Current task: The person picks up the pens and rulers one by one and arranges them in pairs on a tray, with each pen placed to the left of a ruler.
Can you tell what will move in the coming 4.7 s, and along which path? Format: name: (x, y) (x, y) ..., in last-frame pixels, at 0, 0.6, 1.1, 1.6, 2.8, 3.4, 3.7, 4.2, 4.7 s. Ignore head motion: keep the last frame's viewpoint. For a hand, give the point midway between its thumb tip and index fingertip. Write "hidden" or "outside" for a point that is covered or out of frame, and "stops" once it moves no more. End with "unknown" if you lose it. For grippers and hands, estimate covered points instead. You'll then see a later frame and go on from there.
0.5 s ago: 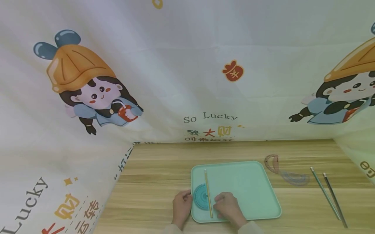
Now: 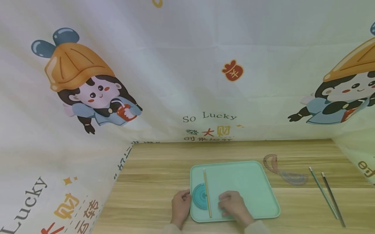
right hand: (213, 196) (216, 192) (220, 191) (226, 192) (242, 192) (255, 194) (261, 196) (271, 197) (281, 199)

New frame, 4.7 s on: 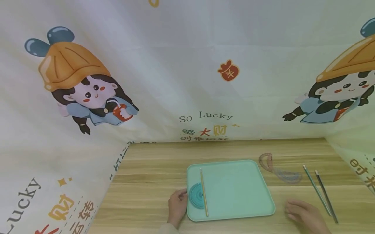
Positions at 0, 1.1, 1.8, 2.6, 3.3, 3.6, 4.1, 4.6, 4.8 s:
right hand: (276, 197) (281, 192) (281, 185) (279, 175) (279, 168) (277, 167) (277, 167) (275, 171) (274, 171)

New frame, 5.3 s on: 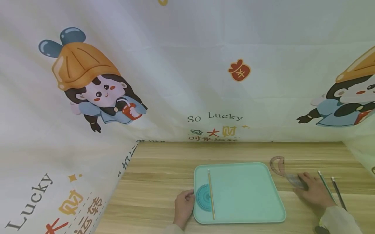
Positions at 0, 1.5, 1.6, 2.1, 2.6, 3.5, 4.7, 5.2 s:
translucent pale blue protractor: (296, 181) (296, 183) (295, 183) (295, 186) (294, 188) (290, 188) hidden (257, 191)

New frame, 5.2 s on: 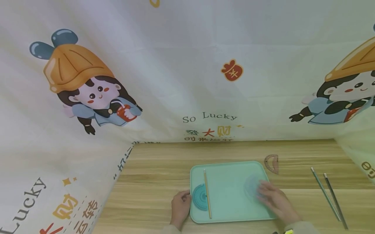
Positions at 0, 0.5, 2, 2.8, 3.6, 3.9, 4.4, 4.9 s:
translucent pale blue protractor: (253, 189) (240, 190) (220, 191) (218, 193) stops
right hand: (247, 184) (237, 182) (218, 185) (216, 186) (217, 187) stops

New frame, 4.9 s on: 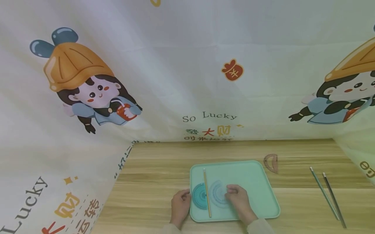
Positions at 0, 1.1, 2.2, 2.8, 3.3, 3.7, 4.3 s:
right hand: (220, 185) (233, 181) (253, 178) (264, 179) (279, 181) (291, 185) (301, 185)

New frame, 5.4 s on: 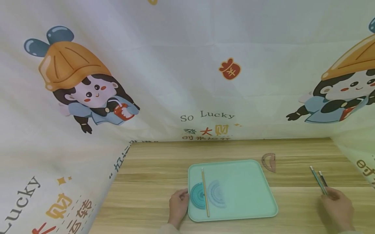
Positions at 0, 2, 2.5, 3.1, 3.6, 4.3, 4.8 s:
teal pencil: (324, 190) hidden hidden (309, 193) (301, 192) (290, 191) (280, 190)

